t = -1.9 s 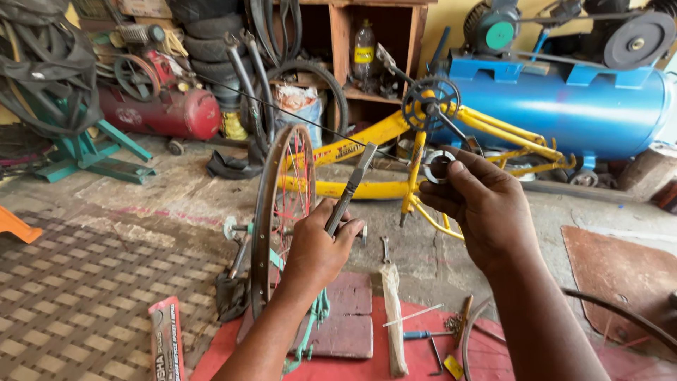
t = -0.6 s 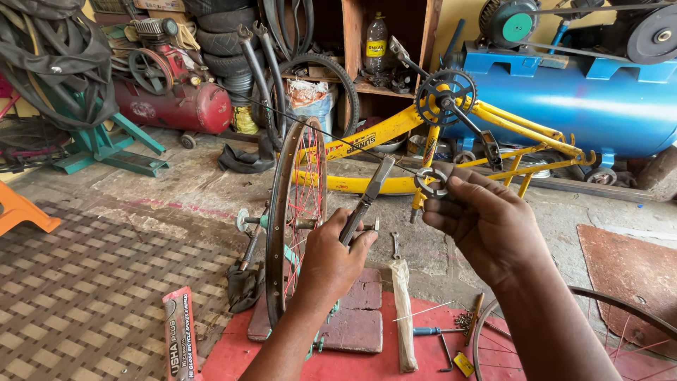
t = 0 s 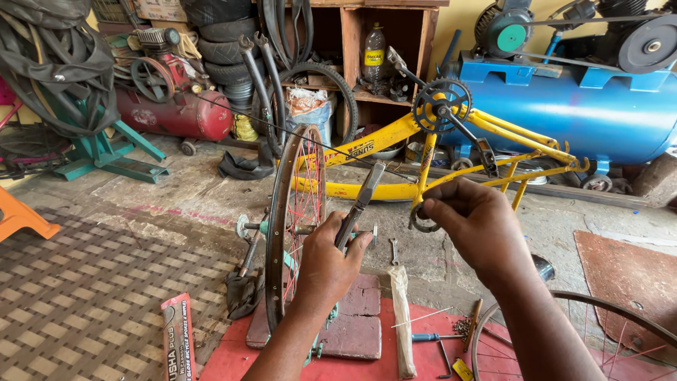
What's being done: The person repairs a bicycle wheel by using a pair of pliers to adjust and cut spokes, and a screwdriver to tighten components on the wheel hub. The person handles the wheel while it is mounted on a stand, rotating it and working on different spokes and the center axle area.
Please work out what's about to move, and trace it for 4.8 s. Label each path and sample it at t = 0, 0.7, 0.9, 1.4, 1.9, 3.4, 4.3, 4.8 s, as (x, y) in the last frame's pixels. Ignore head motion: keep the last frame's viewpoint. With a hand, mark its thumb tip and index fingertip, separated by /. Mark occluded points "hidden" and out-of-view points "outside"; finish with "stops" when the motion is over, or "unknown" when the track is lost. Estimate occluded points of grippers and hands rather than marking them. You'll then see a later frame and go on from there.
ring-shaped metal spoke wrench: (425, 217) (428, 178) (425, 180) (425, 181) (427, 180) (436, 174) (423, 177) (424, 178)
right hand: (428, 207)/(427, 201) (437, 190)/(435, 164) (436, 191)/(434, 166) (435, 191)/(432, 163) (432, 191)/(432, 165) (443, 183)/(446, 172) (432, 188)/(429, 159) (430, 188)/(422, 161)

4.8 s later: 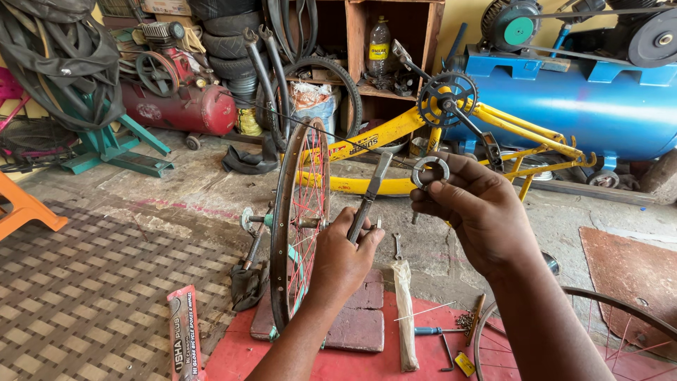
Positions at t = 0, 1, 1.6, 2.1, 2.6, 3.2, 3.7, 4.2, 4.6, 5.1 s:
blue-handled pliers: (369, 197) (367, 198) (381, 204) stops
ring-shaped metal spoke wrench: (431, 174) (443, 196) (449, 209) (451, 209) (460, 201) (463, 199) (467, 201) (461, 205) (455, 205) (457, 201)
thin dark spoke: (323, 131) (323, 135) (337, 133) stops
left hand: (381, 231)/(364, 230) (380, 234)/(364, 235) (388, 244)/(373, 239) stops
right hand: (437, 184)/(428, 157) (430, 181)/(433, 182) (429, 179)/(435, 175) (431, 179)/(434, 187) (448, 164)/(424, 195) (449, 164)/(428, 190) (454, 167)/(438, 183) (445, 172)/(435, 178) (432, 178)/(426, 187) (437, 172)/(429, 188)

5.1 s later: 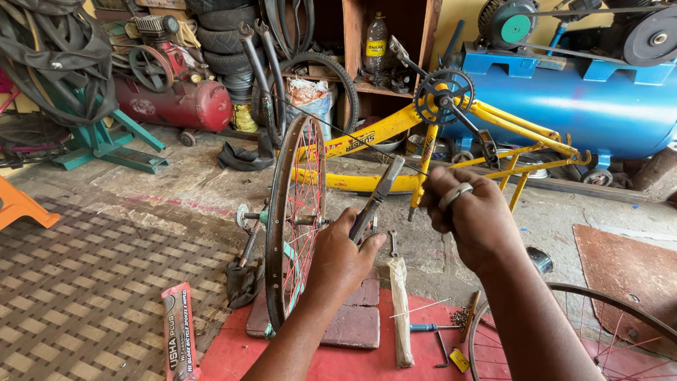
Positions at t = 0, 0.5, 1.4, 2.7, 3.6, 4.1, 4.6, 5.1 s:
blue-handled pliers: (377, 199) (376, 199) (375, 258) (348, 319) (340, 327) stops
ring-shaped metal spoke wrench: (455, 196) (457, 197) (472, 208) (368, 314) hidden hidden (358, 333) (358, 333)
thin dark spoke: (335, 128) (335, 127) hidden (357, 282) hidden hidden hidden hidden
thin dark spoke: hidden hidden hidden hidden hidden hidden (289, 274) (303, 256)
left hand: (382, 238)/(363, 233) (382, 237)/(364, 232) (373, 273)/(378, 277) (337, 331)/(330, 326) (379, 267)/(375, 250) (289, 264)/(266, 254) (242, 256)/(269, 284) (286, 288)/(275, 293)
right hand: (435, 166)/(427, 182) (439, 166)/(427, 191) (472, 202)/(465, 200) (377, 318)/(370, 309) (381, 290)/(382, 290) (344, 242)/(349, 233) (292, 280)/(294, 266) (289, 279)/(293, 274)

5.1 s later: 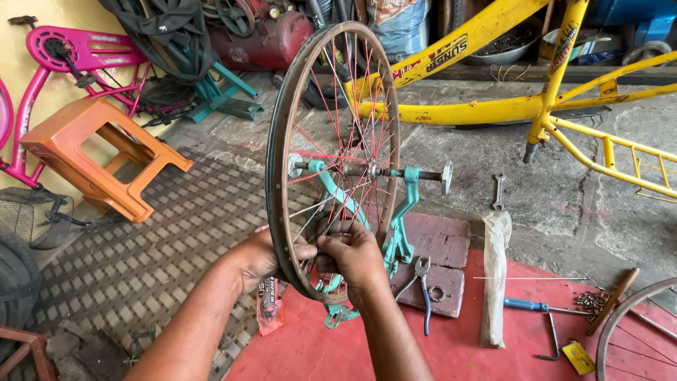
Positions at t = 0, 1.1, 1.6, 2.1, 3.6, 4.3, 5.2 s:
blue-handled pliers: (420, 286) (420, 286) (420, 286) (420, 286) (419, 285) (518, 152) (553, 129)
thin dark spoke: (341, 212) (347, 206) (372, 184) (509, 94) hidden hidden (234, 232)
rusty bicycle wheel with red spokes: (336, 166) (330, 161) (322, 169) stops
left hand: (315, 250)/(305, 254) (322, 264)/(317, 270) (277, 203)/(284, 201) (505, 92)/(516, 39) (419, 157)/(421, 170) (404, 135)/(411, 154) (335, 77)/(350, 83)
right hand: (323, 239)/(330, 232) (374, 163)/(376, 154) (414, 142)/(413, 141) (601, 60)/(601, 45) (416, 303)/(430, 295) (546, 187)/(537, 186) (553, 240)/(538, 204)

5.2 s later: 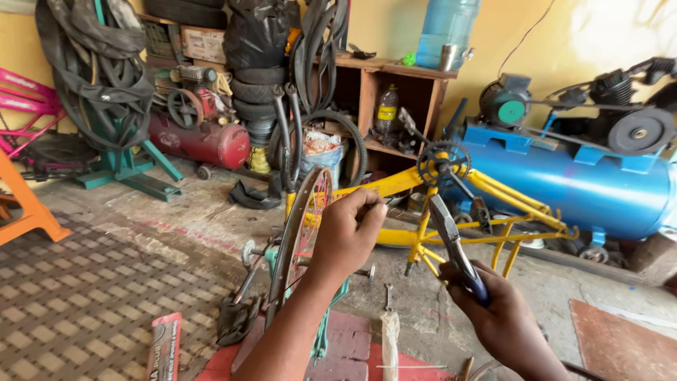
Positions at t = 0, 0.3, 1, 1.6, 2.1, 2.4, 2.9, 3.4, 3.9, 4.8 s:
blue-handled pliers: (453, 243) (432, 239) (435, 243) (438, 255) (460, 252) (447, 259) (470, 268) (511, 244) (531, 239) (498, 226)
left hand: (384, 206)/(385, 209) (389, 210)/(395, 202) (394, 213)/(398, 204) (413, 219)/(399, 231) (396, 219)/(404, 220) (400, 216)/(410, 211) (431, 214)/(443, 208) (475, 180)/(487, 178) (481, 174)/(491, 174) (478, 187)/(484, 173)
right hand: (453, 292)/(445, 276) (431, 282)/(422, 263) (438, 285)/(429, 269) (442, 283)/(451, 266) (459, 286)/(486, 253) (453, 322)/(445, 321) (486, 317)/(472, 338) (514, 288)/(449, 272) (526, 275)/(460, 287) (468, 268)/(458, 256)

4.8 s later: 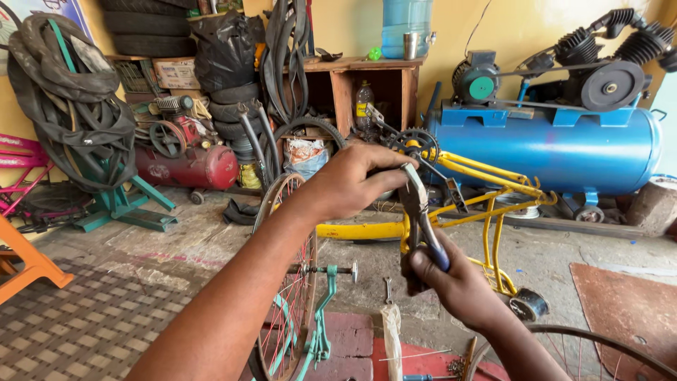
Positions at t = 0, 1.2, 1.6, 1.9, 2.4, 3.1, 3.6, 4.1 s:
blue-handled pliers: (421, 214) (399, 250) (398, 254) (397, 258) (408, 243) (404, 256) (397, 252) (399, 251)
left hand: (404, 179)/(411, 164) (365, 213)/(376, 202) (363, 213)/(375, 204) (363, 215)/(374, 211) (374, 207)/(380, 200) (371, 213)/(383, 203) (363, 212)/(375, 203) (364, 215)/(374, 216)
right hand: (416, 256)/(409, 245) (416, 279)/(400, 281) (419, 276)/(402, 280) (418, 278)/(395, 276) (414, 279)/(418, 272) (421, 288)/(403, 287) (426, 288)/(406, 281) (411, 287)/(401, 288)

